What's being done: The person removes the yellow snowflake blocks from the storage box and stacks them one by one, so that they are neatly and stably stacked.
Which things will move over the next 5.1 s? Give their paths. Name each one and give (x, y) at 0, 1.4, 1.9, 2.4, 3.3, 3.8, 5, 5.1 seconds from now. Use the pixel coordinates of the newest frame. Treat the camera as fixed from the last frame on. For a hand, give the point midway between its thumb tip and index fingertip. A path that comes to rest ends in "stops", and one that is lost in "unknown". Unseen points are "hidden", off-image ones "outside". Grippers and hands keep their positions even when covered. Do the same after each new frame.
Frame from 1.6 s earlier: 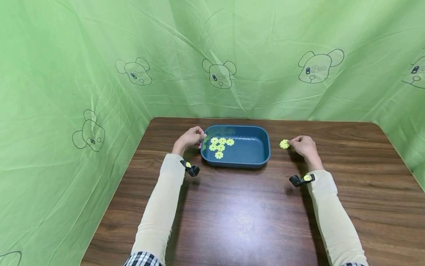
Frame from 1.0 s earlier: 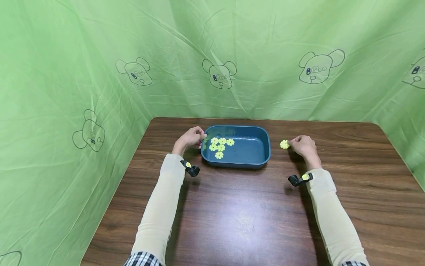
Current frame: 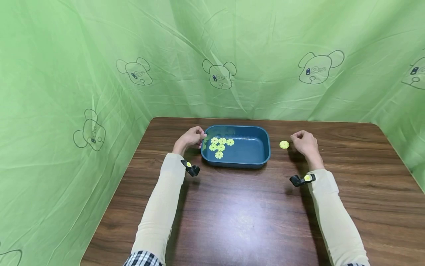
yellow snowflake block: (230, 142) (230, 142) (230, 142) (230, 142) (230, 143) (231, 145) (237, 138) (238, 136)
right hand: (294, 136) (259, 129) (243, 135) (235, 139) (229, 143) (231, 145) (239, 136) (241, 134)

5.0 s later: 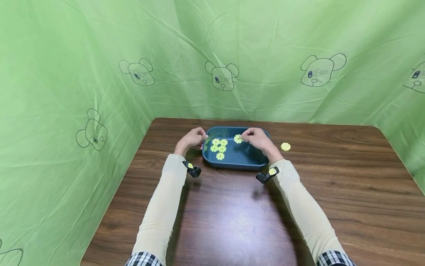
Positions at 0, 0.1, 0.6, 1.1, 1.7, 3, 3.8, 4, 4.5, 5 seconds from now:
yellow snowflake block: (238, 139) (240, 138) (252, 131) (266, 131) (277, 134) (287, 145) stops
right hand: (241, 137) (243, 135) (256, 129) (270, 129) (282, 133) (293, 144) (293, 144) (295, 141) (291, 133) (279, 128)

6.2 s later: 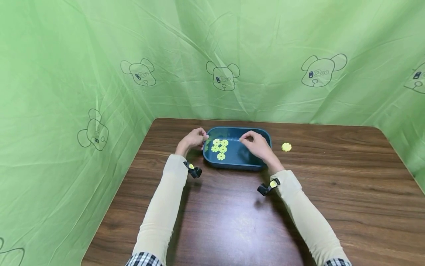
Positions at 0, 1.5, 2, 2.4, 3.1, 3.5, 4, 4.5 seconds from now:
yellow snowflake block: (221, 157) (221, 156) (222, 156) (226, 154) (232, 146) (237, 141) (246, 136) (257, 134)
right hand: (240, 139) (220, 155) (222, 157) (228, 153) (234, 144) (240, 140) (250, 135) (261, 133)

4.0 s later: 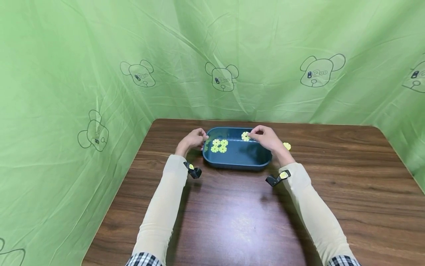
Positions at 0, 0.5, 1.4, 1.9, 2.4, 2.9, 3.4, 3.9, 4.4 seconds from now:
yellow snowflake block: (246, 137) (256, 134) (274, 135) (282, 138) (288, 142) (287, 145) stops
right hand: (249, 135) (260, 133) (278, 134) (287, 137) (293, 142) (292, 144) (292, 144) (294, 144) (296, 140)

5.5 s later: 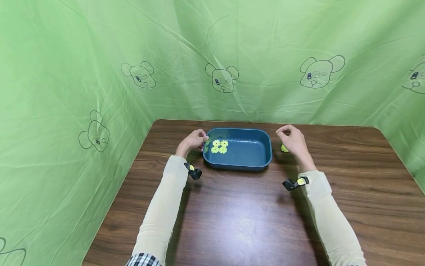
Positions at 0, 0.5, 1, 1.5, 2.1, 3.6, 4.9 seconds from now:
yellow snowflake block: (223, 150) (223, 150) (223, 150) (223, 150) (223, 150) (223, 151) (231, 139)
right hand: (279, 131) (267, 131) (254, 134) (241, 141) (229, 144) (225, 151) (235, 138)

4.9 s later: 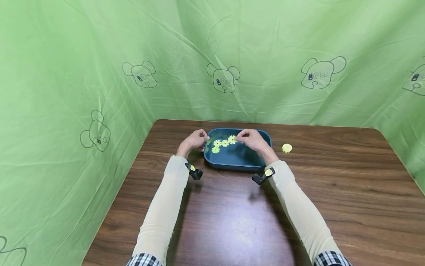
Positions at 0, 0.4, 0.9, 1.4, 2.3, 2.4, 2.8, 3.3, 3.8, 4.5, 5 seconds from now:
yellow snowflake block: (232, 140) (242, 135) (253, 134) (265, 135) (279, 138) (280, 139) (287, 142) (289, 145) stops
right hand: (236, 138) (246, 134) (257, 132) (270, 133) (285, 137) (286, 138) (292, 142) (294, 145) (294, 147) (297, 144) (293, 137)

